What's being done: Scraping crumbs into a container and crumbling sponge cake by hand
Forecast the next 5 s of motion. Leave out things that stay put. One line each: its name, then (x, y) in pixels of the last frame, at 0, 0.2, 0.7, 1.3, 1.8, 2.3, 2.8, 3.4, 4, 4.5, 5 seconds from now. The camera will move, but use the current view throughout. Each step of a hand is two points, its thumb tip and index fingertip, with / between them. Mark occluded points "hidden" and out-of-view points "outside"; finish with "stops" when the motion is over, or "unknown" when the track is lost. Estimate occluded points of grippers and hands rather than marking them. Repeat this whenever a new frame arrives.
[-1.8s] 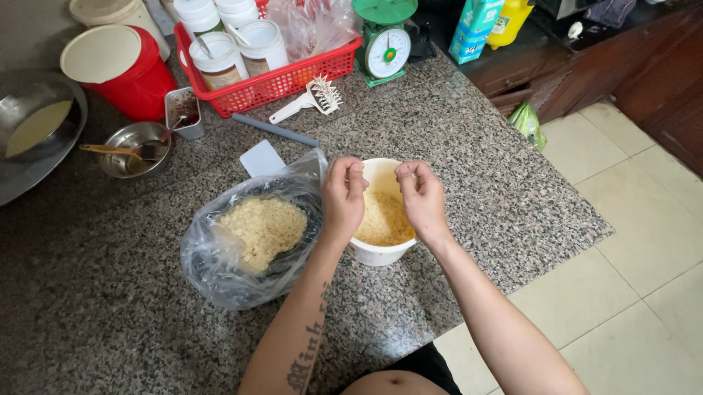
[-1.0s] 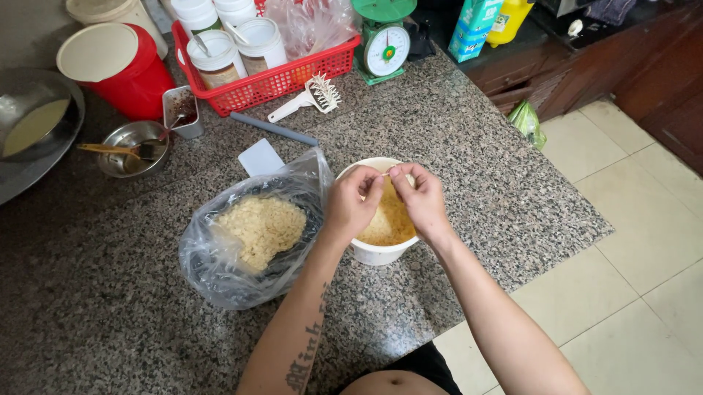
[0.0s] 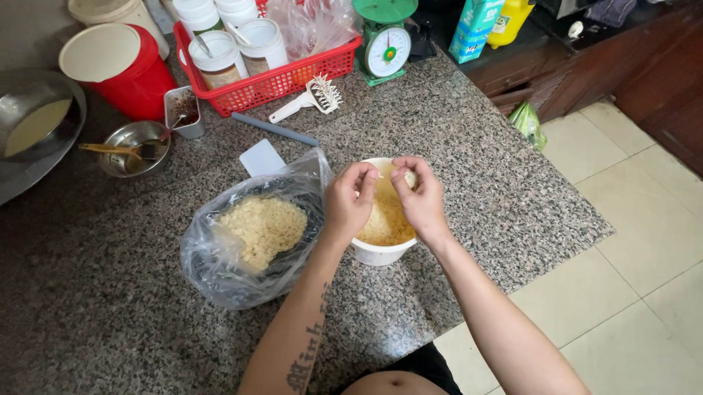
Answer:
left hand: (371, 171)/(375, 174) (375, 172)/(377, 174) (375, 175)/(378, 177) (374, 173)/(374, 173) (366, 168)/(371, 173) (377, 176)/(377, 176) (354, 167)/(359, 170) (380, 180)/(380, 192) (372, 175)/(376, 174) stops
right hand: (394, 169)/(393, 161) (385, 171)/(385, 170) (389, 171)/(388, 171) (392, 173)/(389, 174) (397, 170)/(395, 164) (386, 176)/(385, 177) (404, 167)/(399, 170) (414, 165)/(404, 157) (397, 177)/(386, 165) (396, 170)/(391, 174) (396, 169)/(393, 173)

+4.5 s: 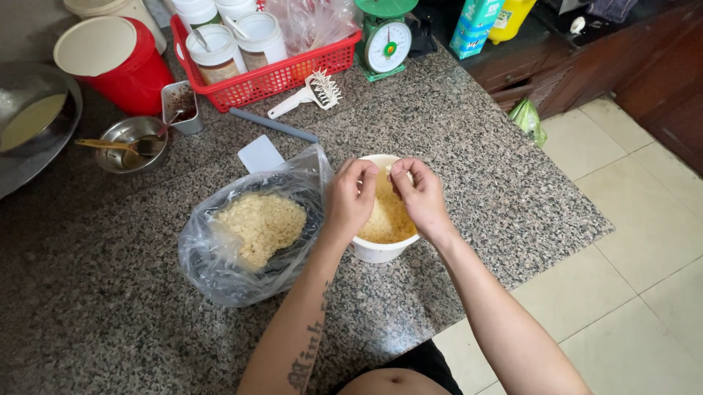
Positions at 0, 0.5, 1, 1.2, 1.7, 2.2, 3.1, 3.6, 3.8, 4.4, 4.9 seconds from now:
pale piece of sponge cake: (409, 178) (410, 178) (407, 179) (405, 179) (402, 180) (404, 181) (399, 182) (399, 179) (388, 174) (405, 179) (403, 180)
left hand: (373, 169)/(374, 172) (373, 168)/(373, 170) (362, 163)/(366, 166) (357, 162)/(361, 167) (378, 172)/(379, 175) (375, 170)/(374, 177) (389, 184)/(390, 171) (388, 186)/(386, 183) (376, 172)/(380, 171) (377, 173)/(378, 173) (376, 176)/(374, 179)
right hand: (397, 166)/(393, 170) (397, 165)/(394, 169) (398, 166)/(392, 173) (408, 161)/(401, 168) (386, 172)/(383, 175) (415, 162)/(402, 155) (405, 166)/(401, 143) (395, 185)/(404, 140) (395, 173)/(385, 166) (390, 170)/(386, 171) (387, 178)/(385, 176)

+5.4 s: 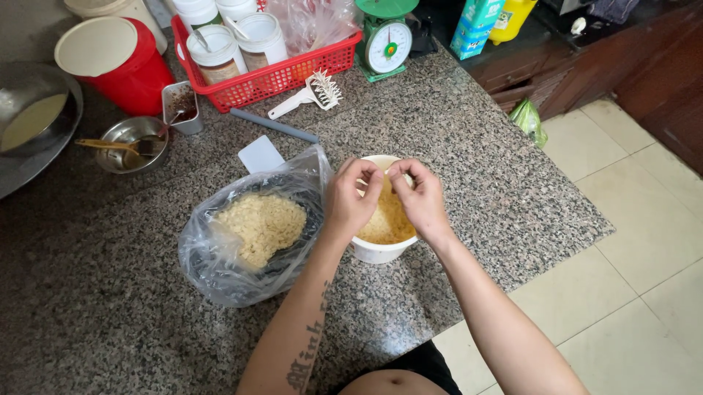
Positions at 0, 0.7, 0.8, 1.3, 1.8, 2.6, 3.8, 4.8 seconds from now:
right hand: (392, 168)/(389, 169) (395, 167)/(391, 168) (390, 169)/(388, 170) (400, 166)/(397, 168) (402, 168)/(398, 168) (392, 169)/(390, 169) (416, 157)/(397, 148) (385, 173)/(383, 175)

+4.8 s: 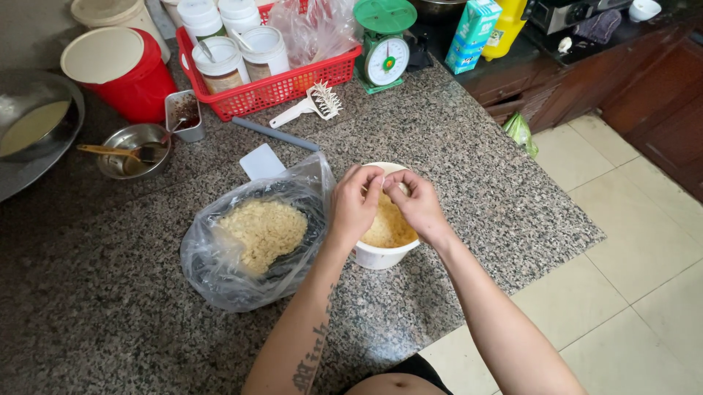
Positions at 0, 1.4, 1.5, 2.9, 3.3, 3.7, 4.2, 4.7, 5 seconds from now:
left hand: (378, 178)/(381, 174) (367, 171)/(371, 172) (370, 174)/(373, 175) (389, 184)/(392, 180) (381, 178)/(382, 178) (376, 175)/(377, 177) (366, 170)/(367, 172) (379, 176)/(379, 177) (382, 175)/(380, 177)
right hand: (383, 181)/(382, 182) (405, 172)/(398, 175) (398, 174)/(396, 176) (396, 179)/(388, 164) (393, 180)/(387, 174) (396, 175)/(390, 178) (394, 175)/(387, 181) (395, 173)/(384, 183) (387, 180)/(385, 184)

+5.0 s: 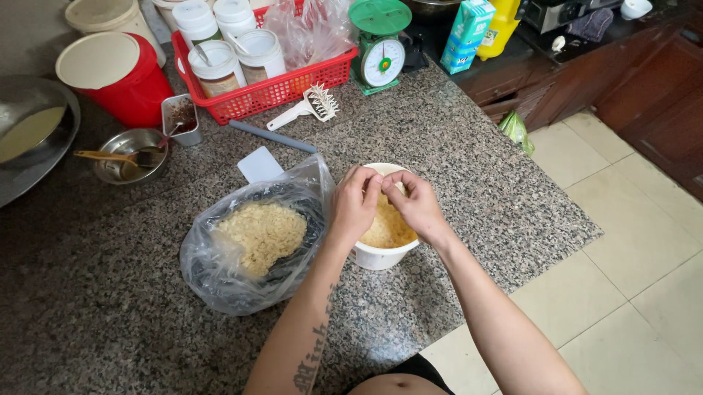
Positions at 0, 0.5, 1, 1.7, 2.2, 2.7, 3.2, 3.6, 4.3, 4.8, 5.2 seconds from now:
left hand: (378, 176)/(376, 179) (367, 173)/(368, 177) (375, 178)/(374, 181) (378, 183)/(377, 186) (377, 179)/(377, 181) (374, 178)/(376, 179) (377, 181)/(376, 183) (362, 173)/(363, 177) (378, 180)/(378, 180) (372, 178)/(373, 180) (378, 181)/(377, 182)
right hand: (383, 181)/(381, 185) (396, 174)/(391, 177) (383, 177)/(382, 178) (385, 178)/(384, 179) (395, 171)/(388, 176) (385, 178)/(383, 174) (384, 179)/(384, 177) (400, 172)/(395, 173) (392, 187)/(387, 159) (392, 176)/(389, 177) (389, 176)/(387, 177)

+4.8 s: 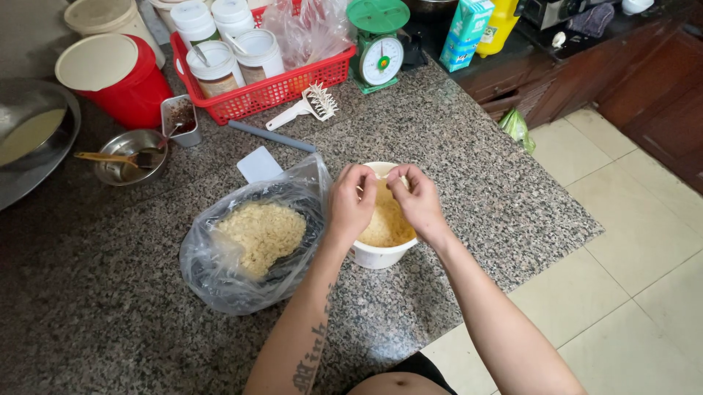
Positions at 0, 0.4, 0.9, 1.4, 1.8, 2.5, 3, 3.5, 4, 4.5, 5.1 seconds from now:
left hand: (371, 177)/(373, 179) (378, 180)/(377, 181) (363, 172)/(365, 174) (374, 178)/(375, 179) (378, 180)/(378, 179) (362, 171)/(363, 173) (387, 185)/(388, 177) (377, 179)/(378, 177) (375, 178)/(374, 180) (368, 176)/(368, 178) (378, 179)/(378, 181)
right hand: (392, 175)/(388, 176) (388, 175)/(387, 177) (408, 168)/(402, 172) (382, 178)/(382, 179) (389, 173)/(383, 180) (398, 170)/(394, 172) (387, 189)/(386, 154) (384, 181)/(380, 179) (390, 174)/(386, 177) (393, 174)/(389, 176) (385, 177)/(382, 182)

